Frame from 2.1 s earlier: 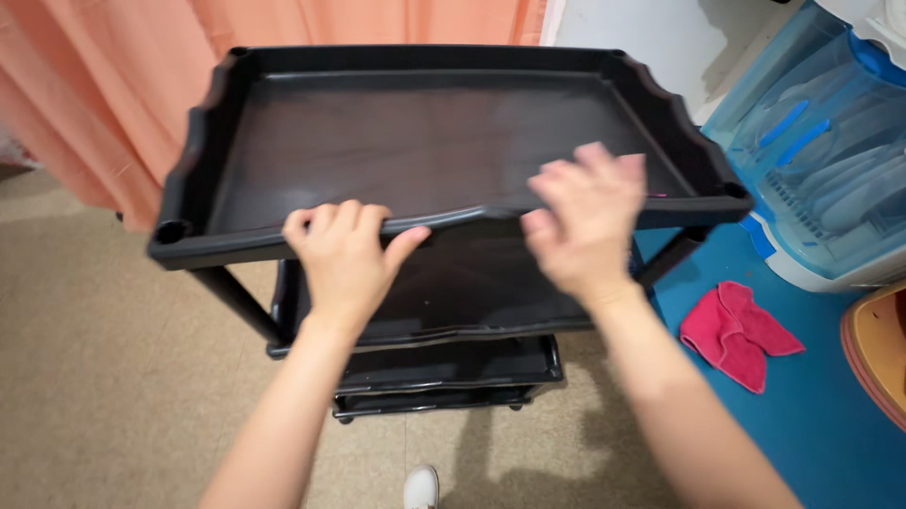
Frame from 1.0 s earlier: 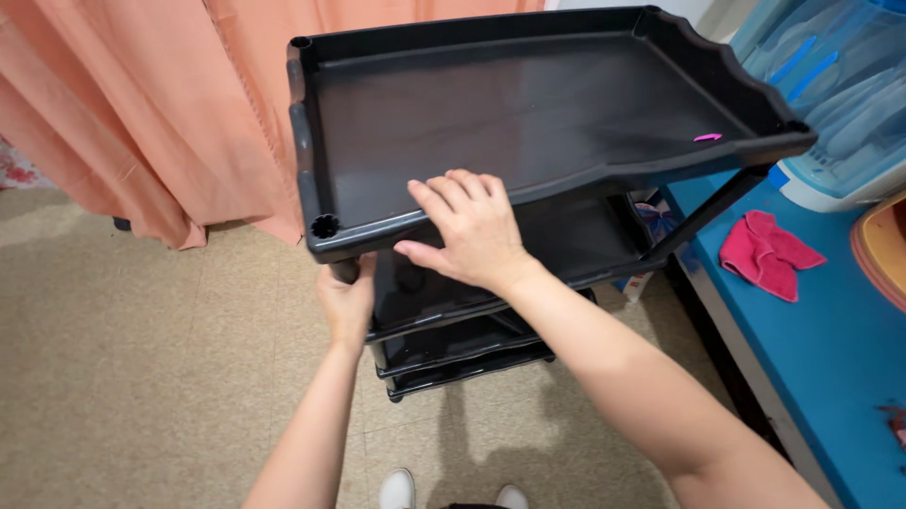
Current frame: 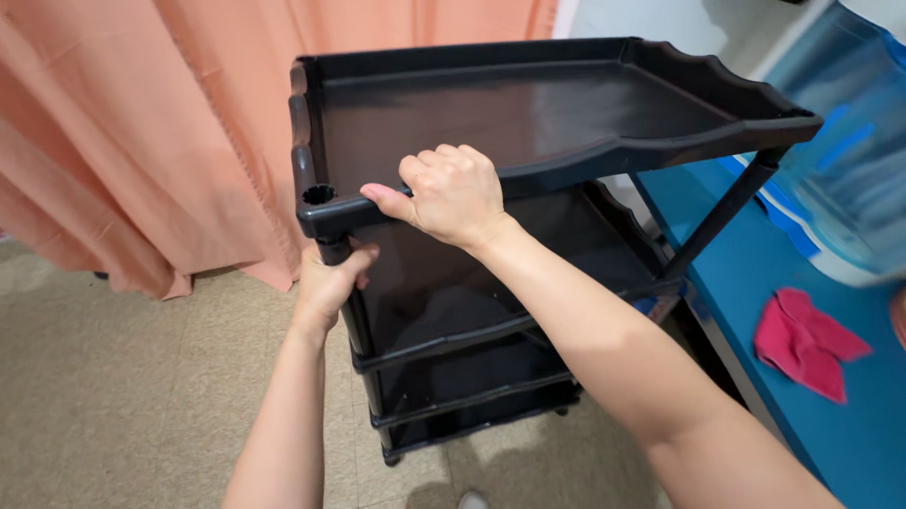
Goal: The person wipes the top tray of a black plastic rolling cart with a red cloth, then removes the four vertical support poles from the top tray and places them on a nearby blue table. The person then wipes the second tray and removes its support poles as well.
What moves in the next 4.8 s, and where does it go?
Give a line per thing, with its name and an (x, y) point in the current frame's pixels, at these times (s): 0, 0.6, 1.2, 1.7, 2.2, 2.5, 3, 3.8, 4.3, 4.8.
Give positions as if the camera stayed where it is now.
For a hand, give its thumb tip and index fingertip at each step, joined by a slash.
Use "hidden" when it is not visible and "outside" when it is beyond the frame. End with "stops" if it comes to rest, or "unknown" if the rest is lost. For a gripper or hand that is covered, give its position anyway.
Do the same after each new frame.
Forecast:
black plastic rolling cart: (481, 318) (467, 313) (463, 314) (476, 301) (476, 303) (464, 305) (467, 312) (480, 327) (487, 339) (497, 338)
black plastic cart tray: (517, 120) (496, 113) (503, 112) (501, 100) (507, 103) (506, 103) (507, 102) (510, 134) (513, 148) (535, 156)
left hand: (373, 250)/(363, 256) (392, 239)/(337, 235) (375, 236)/(344, 229) (366, 231)/(357, 232) (369, 227)/(328, 225) (360, 225)/(343, 208) (352, 250)/(332, 244) (332, 274)/(299, 273) (338, 302)/(295, 284) (304, 256)/(245, 249)
right hand: (365, 193)/(423, 194) (376, 179)/(426, 186) (369, 179)/(424, 188) (388, 212)/(435, 161) (384, 205)/(436, 160) (386, 204)/(437, 160) (381, 204)/(435, 161) (374, 244)/(399, 194) (628, 192)/(642, 197) (569, 229)/(614, 217)

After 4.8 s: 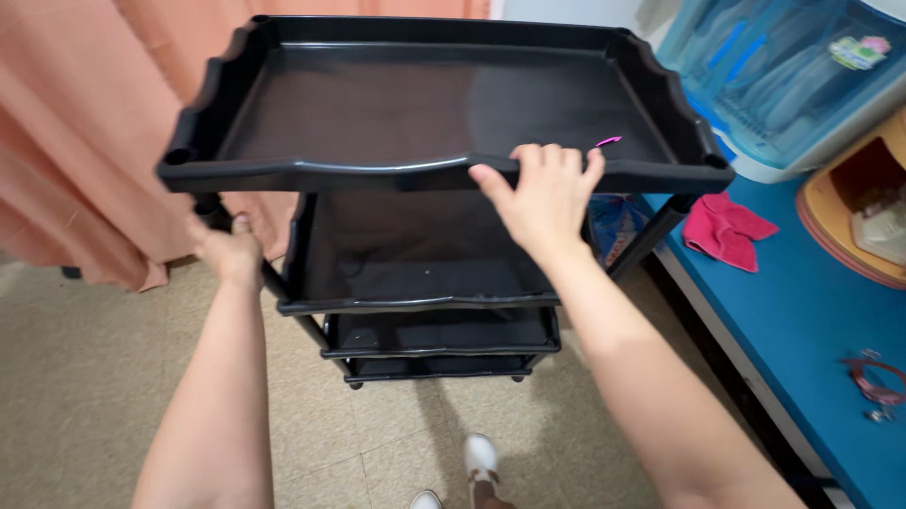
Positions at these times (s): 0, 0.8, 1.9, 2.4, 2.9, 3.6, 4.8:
black plastic rolling cart: (432, 283) (558, 281) (466, 292) (478, 303) (502, 303) (557, 333) (631, 325)
black plastic cart tray: (442, 106) (488, 114) (420, 103) (377, 119) (396, 128) (504, 141) (587, 121)
left hand: (248, 221)/(188, 217) (546, 160)/(446, 196) (350, 152)/(268, 121) (318, 152)/(268, 138) (377, 247)/(325, 201) (419, 250)/(397, 193) (716, 226)/(674, 215)
right hand: (477, 172)/(519, 161) (696, 109)/(679, 113) (539, 192)/(554, 183) (620, 143)/(611, 148) (571, 111)/(557, 123) (672, 177)/(655, 182) (751, 165)/(712, 173)

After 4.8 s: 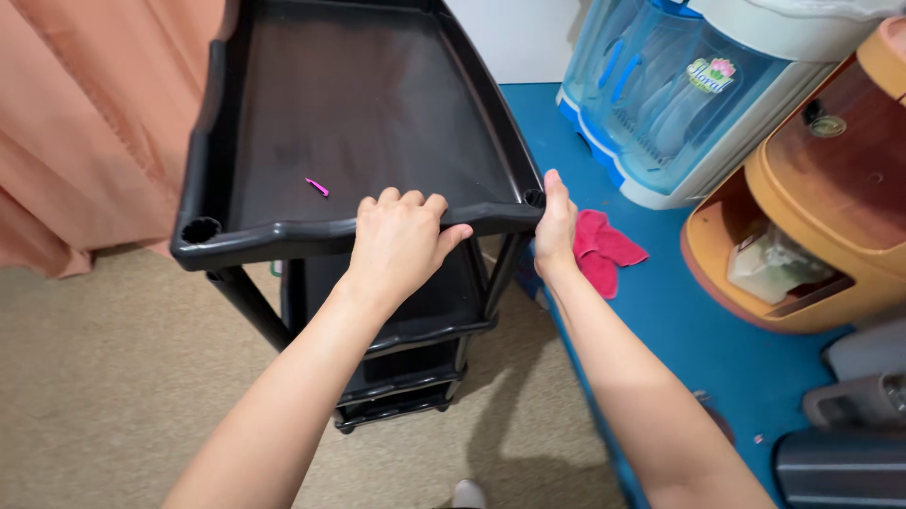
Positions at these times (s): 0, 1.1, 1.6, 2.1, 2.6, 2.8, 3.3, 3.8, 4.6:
black plastic rolling cart: (403, 332) (431, 314) (410, 314) (392, 299) (397, 292) (394, 294) (392, 277) (391, 281) (387, 283)
black plastic cart tray: (351, 113) (371, 108) (354, 98) (342, 85) (339, 82) (333, 81) (333, 71) stops
left hand: (468, 232)/(431, 218) (513, 192)/(457, 187) (488, 206)/(443, 187) (457, 181)/(397, 174) (463, 212)/(437, 172) (449, 198)/(431, 163) (444, 192)/(405, 155) (441, 176)/(376, 158) (440, 187)/(375, 168)
right hand: (554, 174)/(533, 181) (477, 218)/(482, 217) (484, 212)/(485, 215) (473, 201)/(481, 188) (485, 194)/(491, 193) (483, 193)/(489, 195) (478, 211)/(472, 192) (448, 197)/(458, 201) (452, 215)/(452, 210)

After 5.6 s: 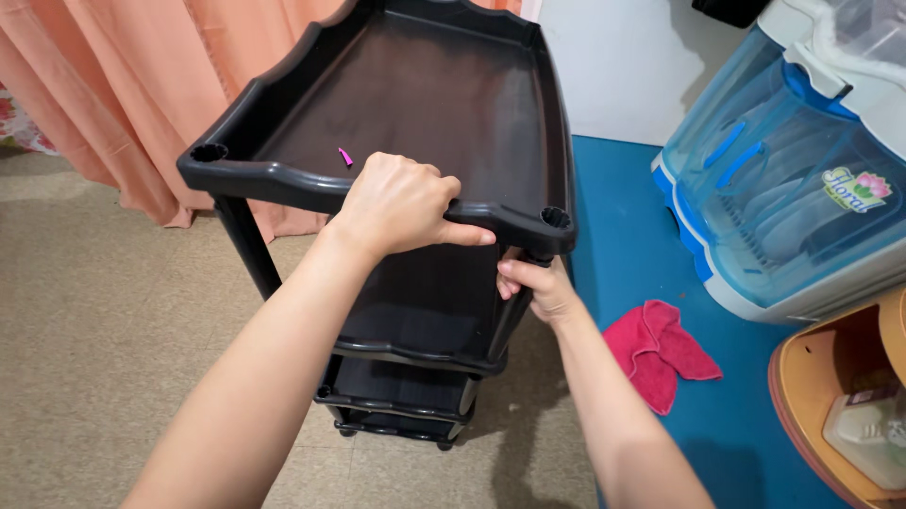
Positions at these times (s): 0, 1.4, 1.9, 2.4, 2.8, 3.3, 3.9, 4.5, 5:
black plastic rolling cart: (403, 332) (422, 346) (409, 336) (320, 332) (264, 323) (264, 318) (341, 316) (291, 327) (287, 318)
black plastic cart tray: (418, 113) (421, 120) (422, 129) (349, 130) (266, 125) (318, 121) (306, 110) (279, 123) (290, 123)
left hand: (493, 244)/(428, 209) (474, 252)/(451, 198) (319, 286)/(263, 268) (255, 251)/(172, 223) (182, 246)/(109, 206) (370, 343)/(327, 289) (324, 326)/(314, 298) (247, 315)/(240, 290) (284, 346)/(268, 333)
right hand: (501, 265)/(503, 265) (610, 205)/(563, 207) (628, 204)/(563, 232) (499, 242)/(458, 248) (340, 233)/(311, 245) (460, 123)/(437, 134) (448, 131)/(445, 134) (388, 156)/(388, 162) (402, 135)/(404, 138)

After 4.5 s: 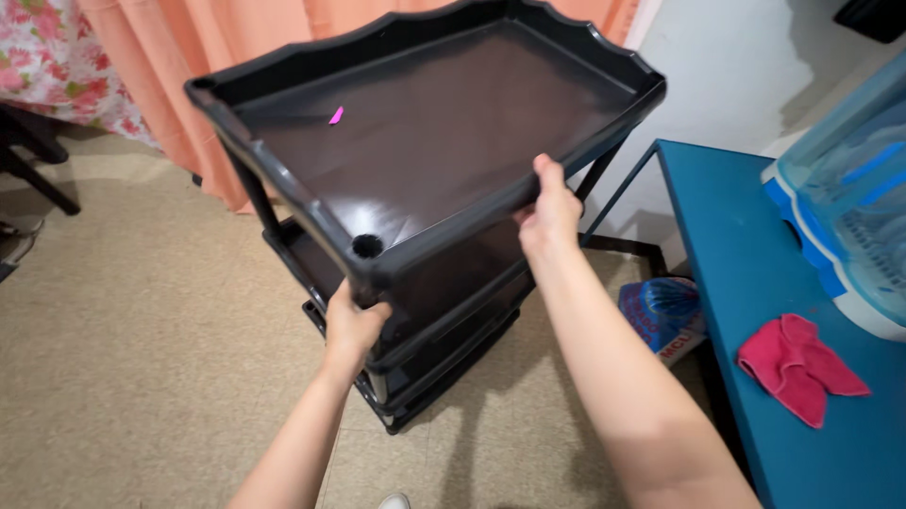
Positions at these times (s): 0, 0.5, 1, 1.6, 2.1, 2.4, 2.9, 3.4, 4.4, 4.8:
black plastic rolling cart: (432, 318) (409, 310) (401, 328) (389, 306) (547, 241) (541, 243) (531, 250) (487, 284) (573, 290) (562, 296)
black plastic cart tray: (432, 120) (435, 120) (393, 145) (383, 132) (420, 140) (451, 123) (465, 107) (453, 114) (497, 108) (490, 113)
black support pole: (597, 170) (597, 170) (597, 170) (597, 170) (597, 170) (596, 169) (634, 205) (630, 284) (653, 283) (649, 286)
left hand: (386, 305)/(378, 280) (401, 337)/(381, 324) (331, 304)/(320, 290) (478, 269)/(420, 222) (519, 186)/(486, 179) (512, 183)/(489, 178) (470, 157)/(471, 157) (416, 157)/(424, 165) (621, 234)/(622, 205) (615, 231)/(613, 204)
right hand: (539, 154)/(529, 159) (554, 133)/(545, 136) (532, 160)/(517, 167) (552, 145)/(523, 153) (605, 150)/(629, 134) (593, 128)/(593, 122) (629, 165)/(637, 158) (638, 245)/(649, 234) (629, 256)/(632, 240) (626, 241)/(633, 234)

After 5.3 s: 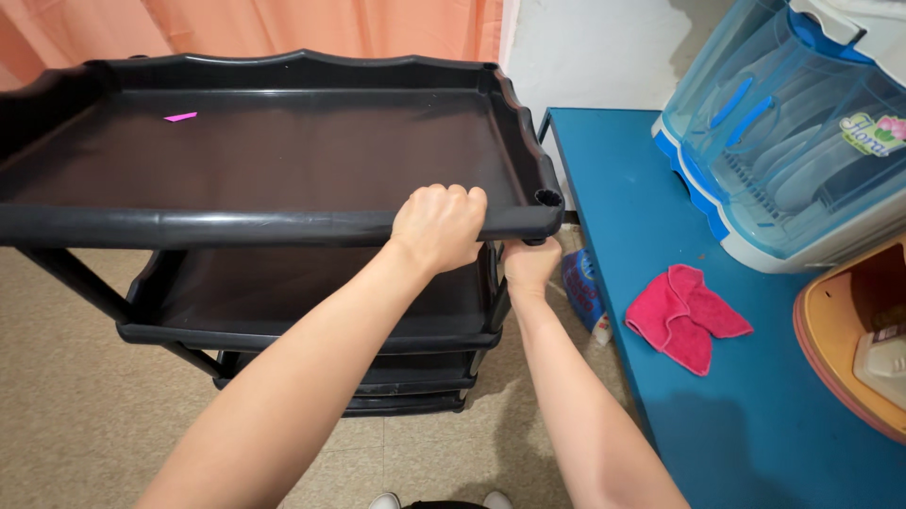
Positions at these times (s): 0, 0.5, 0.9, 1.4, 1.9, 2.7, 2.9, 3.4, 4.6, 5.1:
black plastic rolling cart: (389, 325) (393, 321) (399, 325) (390, 323) (381, 318) (359, 313) stops
black plastic cart tray: (283, 153) (266, 145) (279, 147) (266, 149) (267, 143) (255, 162) (241, 163) (220, 101) (330, 193) (351, 195)
black support pole: (501, 297) (504, 288) (502, 298) (509, 287) (496, 293) (503, 296) (517, 296) (509, 291) (486, 328) (514, 349)
left hand: (468, 239)/(459, 217) (463, 242)/(455, 219) (456, 239)/(455, 217) (460, 242)/(457, 219) (447, 230)/(446, 207) (467, 217)/(444, 184) (473, 193)/(438, 157) (500, 183)/(457, 146) (457, 223)/(421, 224) (512, 215)/(467, 217)
right hand: (507, 222)/(510, 228) (498, 250)/(498, 237) (501, 232)/(503, 235) (505, 245)/(504, 226) (492, 222)/(494, 227) (485, 225)/(491, 230) (496, 215)/(506, 218) (515, 207)/(517, 209) (428, 290)/(428, 278) (463, 276)/(471, 284)

